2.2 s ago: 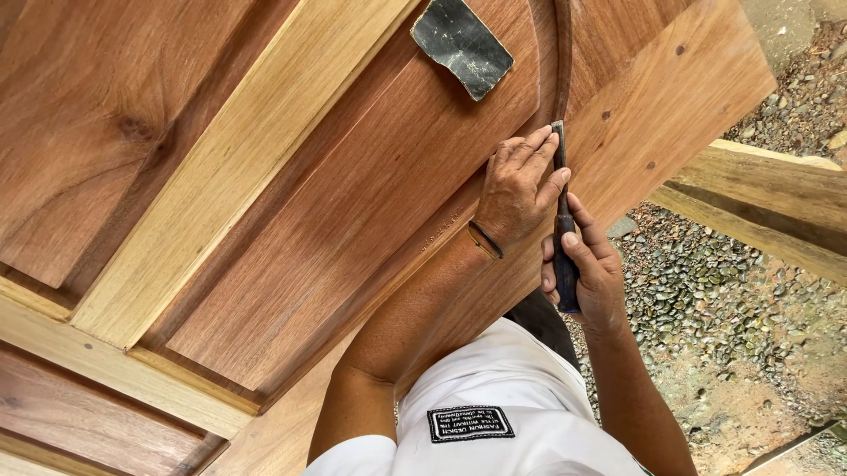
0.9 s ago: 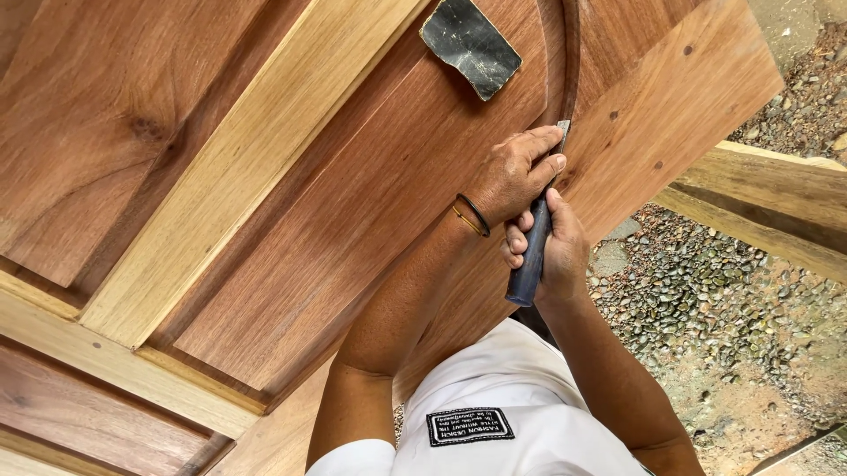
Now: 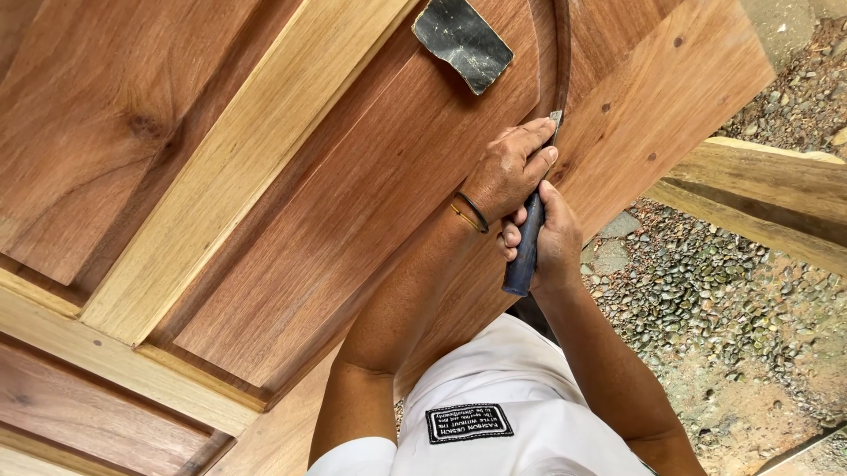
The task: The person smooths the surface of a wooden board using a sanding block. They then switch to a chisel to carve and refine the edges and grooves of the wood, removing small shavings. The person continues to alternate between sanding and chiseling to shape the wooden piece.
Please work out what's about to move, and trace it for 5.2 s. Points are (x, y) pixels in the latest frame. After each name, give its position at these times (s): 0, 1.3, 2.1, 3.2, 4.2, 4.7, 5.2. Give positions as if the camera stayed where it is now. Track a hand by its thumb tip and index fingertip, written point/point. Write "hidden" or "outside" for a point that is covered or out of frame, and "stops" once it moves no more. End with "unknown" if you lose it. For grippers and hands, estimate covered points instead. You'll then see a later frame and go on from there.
chisel with dark blue handle: (536, 202) (537, 211) (569, 197) (568, 199) (563, 190) stops
left hand: (553, 151)/(557, 125) (550, 160)/(554, 132) (569, 153)/(563, 122) (569, 154)/(564, 123) (566, 142)/(560, 110) stops
right hand: (541, 185)/(526, 198) (543, 195)/(528, 210) (562, 208)/(573, 168) (564, 208)/(571, 169) (559, 200)/(570, 159) (557, 200)/(564, 161) (558, 201)/(562, 167)

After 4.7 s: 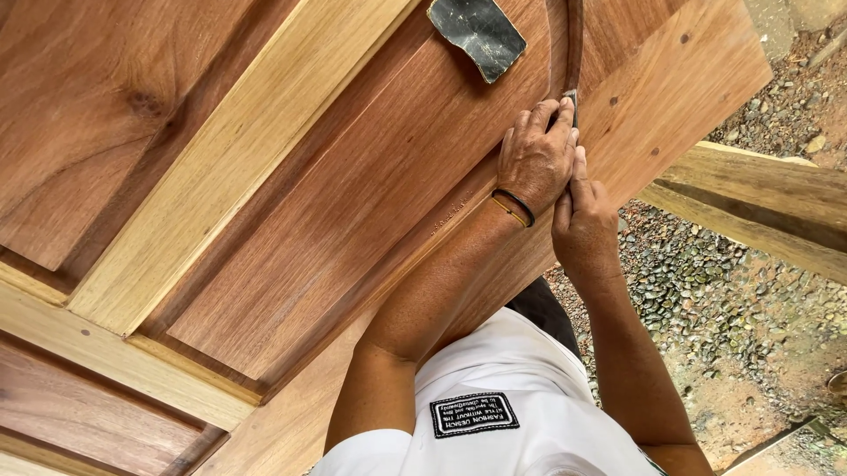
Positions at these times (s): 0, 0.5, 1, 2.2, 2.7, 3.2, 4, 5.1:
chisel with dark blue handle: (570, 180) (570, 180) (569, 169) (566, 198) (565, 194) (562, 189) (568, 178) (626, 160)
left hand: (575, 134)/(569, 101) (575, 133)/(570, 99) (577, 123)/(571, 88) (570, 146)/(568, 113) (569, 146)/(567, 113) (568, 142)/(566, 108) (573, 134)/(567, 97) (560, 120)/(569, 73)
right hand: (565, 189)/(574, 149) (566, 189)/(572, 155) (566, 181)/(563, 158) (560, 203)/(570, 160) (561, 196)/(570, 154) (555, 192)/(563, 150) (566, 175)/(575, 133) (616, 178)/(636, 130)

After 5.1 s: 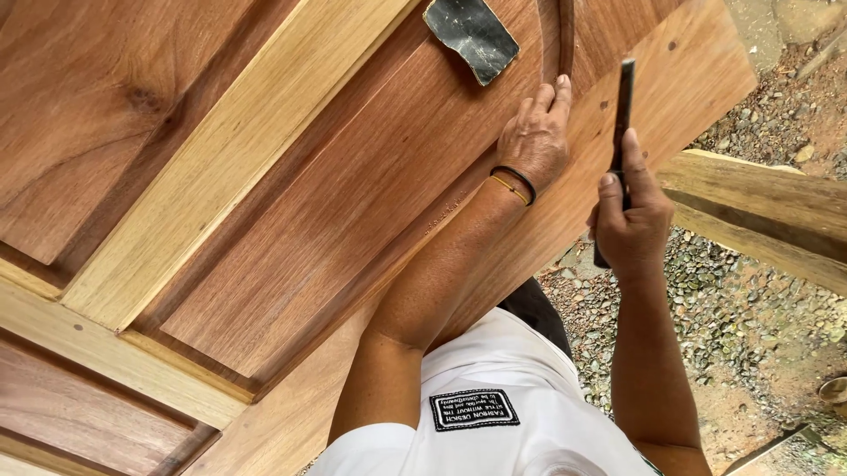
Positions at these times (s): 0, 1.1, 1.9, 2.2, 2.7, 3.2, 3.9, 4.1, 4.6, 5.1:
chisel with dark blue handle: (617, 161) (558, 193) (554, 192) (555, 192) (559, 184) (612, 162) (563, 194) (562, 189) (566, 179) (583, 165)
left hand: (554, 123)/(562, 78) (567, 150)/(554, 114) (563, 147)/(553, 113) (565, 147)/(554, 111) (568, 140)/(556, 102) (574, 130)/(561, 87) (564, 148)/(555, 115) (564, 142)/(557, 110) (568, 133)/(560, 100) (558, 121)/(553, 86)
right hand: (608, 178)/(627, 132) (554, 196)/(563, 158) (551, 195)/(563, 154) (558, 196)/(569, 154) (567, 187)/(580, 145) (607, 177)/(622, 131) (562, 200)/(572, 160) (560, 197)/(572, 156) (563, 186)/(577, 144) (576, 177)/(589, 133)

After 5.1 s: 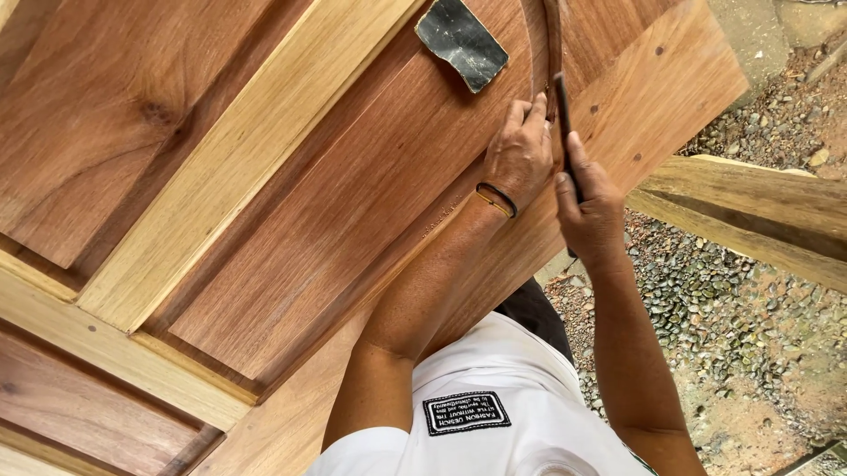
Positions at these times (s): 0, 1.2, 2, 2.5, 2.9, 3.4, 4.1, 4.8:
chisel with dark blue handle: (569, 164) (536, 200) (520, 192) (518, 191) (518, 182) (520, 184) (526, 168) (548, 191)
left hand: (548, 124)/(542, 90) (550, 139)/(542, 119) (544, 131)/(545, 122) (543, 126)/(546, 121) (541, 120)/(544, 112) (543, 122)/(545, 107) (544, 105)/(544, 92) (556, 127)/(548, 111)
right hand: (563, 176)/(573, 133) (539, 186)/(530, 161) (523, 174)/(527, 150) (522, 172)/(527, 146) (521, 164)/(526, 140) (526, 165)/(528, 139) (529, 149)/(530, 122) (553, 175)/(539, 154)

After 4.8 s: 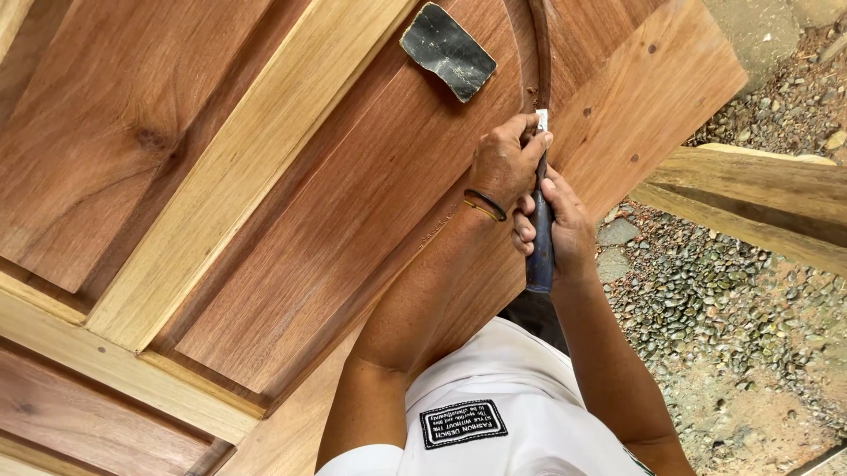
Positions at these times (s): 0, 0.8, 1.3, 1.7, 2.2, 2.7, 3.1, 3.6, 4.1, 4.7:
chisel with dark blue handle: (541, 200) (567, 171) (567, 216) (570, 219) (524, 220) (514, 202) (507, 194) stops
left hand: (548, 135)/(539, 118) (541, 125)/(537, 92) (559, 170)/(534, 120) (549, 172)/(536, 124) (538, 170)/(532, 139) (538, 153)/(540, 129) (532, 142)/(541, 122) stops
right hand: (545, 185)/(530, 164) (571, 163)/(563, 131) (568, 214)/(563, 179) (571, 219)/(566, 184) (523, 216)/(523, 184) (513, 191)/(514, 162) (506, 178)/(509, 152) (503, 179)/(507, 153) (503, 178)/(509, 151) (501, 175)/(510, 145)

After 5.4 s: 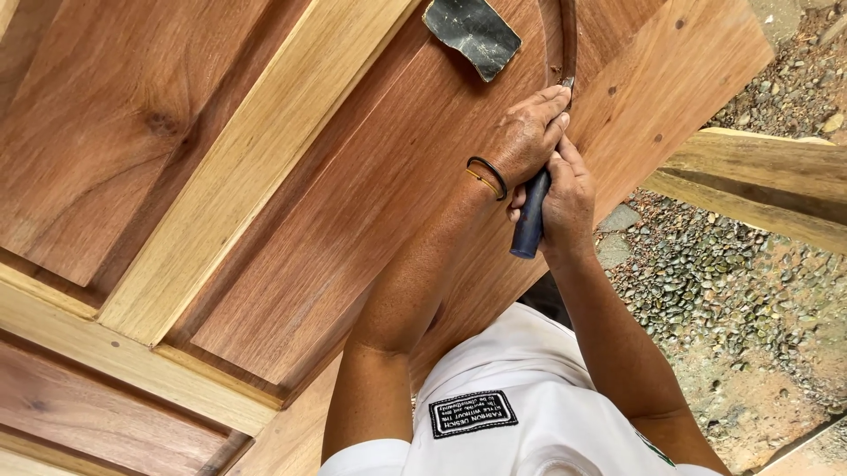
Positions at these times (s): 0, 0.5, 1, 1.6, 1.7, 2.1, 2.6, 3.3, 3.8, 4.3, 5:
chisel with dark blue handle: (543, 171) (543, 171) (582, 148) (444, 178) (326, 194) (263, 208) (281, 214) (281, 214) (281, 214) (281, 214) hidden
dark folded sandpaper: (472, 34) (472, 34) (472, 34) (472, 34) (471, 29) outside (710, 39) hidden hidden (582, 64) (503, 173)
left hand: (565, 115)/(571, 93) (565, 114)/(572, 96) (569, 90)/(577, 57) (421, 130)/(416, 118) (329, 148)/(314, 132) (283, 158)/(271, 148) (560, 159)/(557, 131) (434, 172)/(440, 164) (314, 270)/(303, 267) (512, 209)/(471, 185) (398, 340)/(367, 345)
right hand: (546, 151)/(538, 124) (546, 152)/(544, 124) (586, 152)/(580, 107) (505, 166)/(496, 153) (466, 81)/(481, 17) outside (719, 44)/(708, 49) unknown

